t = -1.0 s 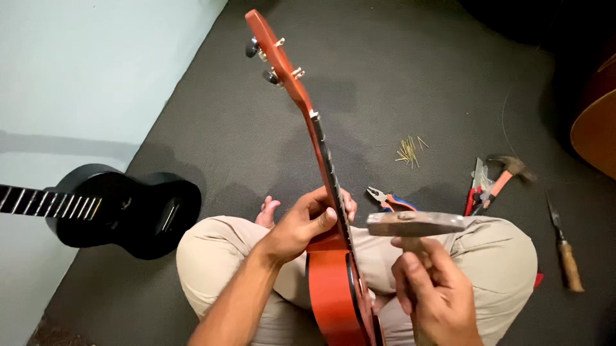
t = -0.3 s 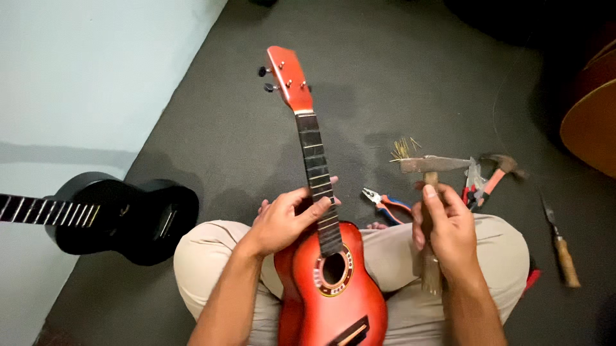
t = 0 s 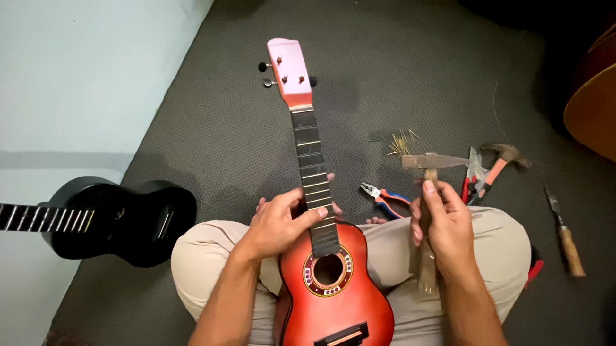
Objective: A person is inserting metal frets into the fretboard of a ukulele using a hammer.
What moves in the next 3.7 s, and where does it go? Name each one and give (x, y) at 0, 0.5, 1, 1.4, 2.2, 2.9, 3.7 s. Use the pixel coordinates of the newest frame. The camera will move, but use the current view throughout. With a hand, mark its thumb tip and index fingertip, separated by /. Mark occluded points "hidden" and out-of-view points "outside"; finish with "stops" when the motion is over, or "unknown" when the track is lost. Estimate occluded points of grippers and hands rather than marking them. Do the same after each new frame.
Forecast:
red sunburst ukulele: (323, 234) (323, 239) (328, 253) (342, 279) (338, 295) (333, 296) (344, 244)
wooden-handled cross-peen hammer: (430, 194) (431, 192) (432, 193) (433, 196) (441, 201) (433, 200) (356, 176)
left hand: (344, 210)/(329, 210) (326, 212)/(336, 206) (331, 227)/(351, 208) (351, 254)/(371, 239) (344, 266)/(364, 226) (328, 275)/(341, 229) (353, 224)/(359, 190)
right hand: (430, 183)/(417, 185) (432, 181)/(420, 182) (432, 180)/(421, 181) (433, 182)/(422, 183) (442, 186)/(428, 188) (423, 190)/(421, 190) (350, 188)/(347, 163)

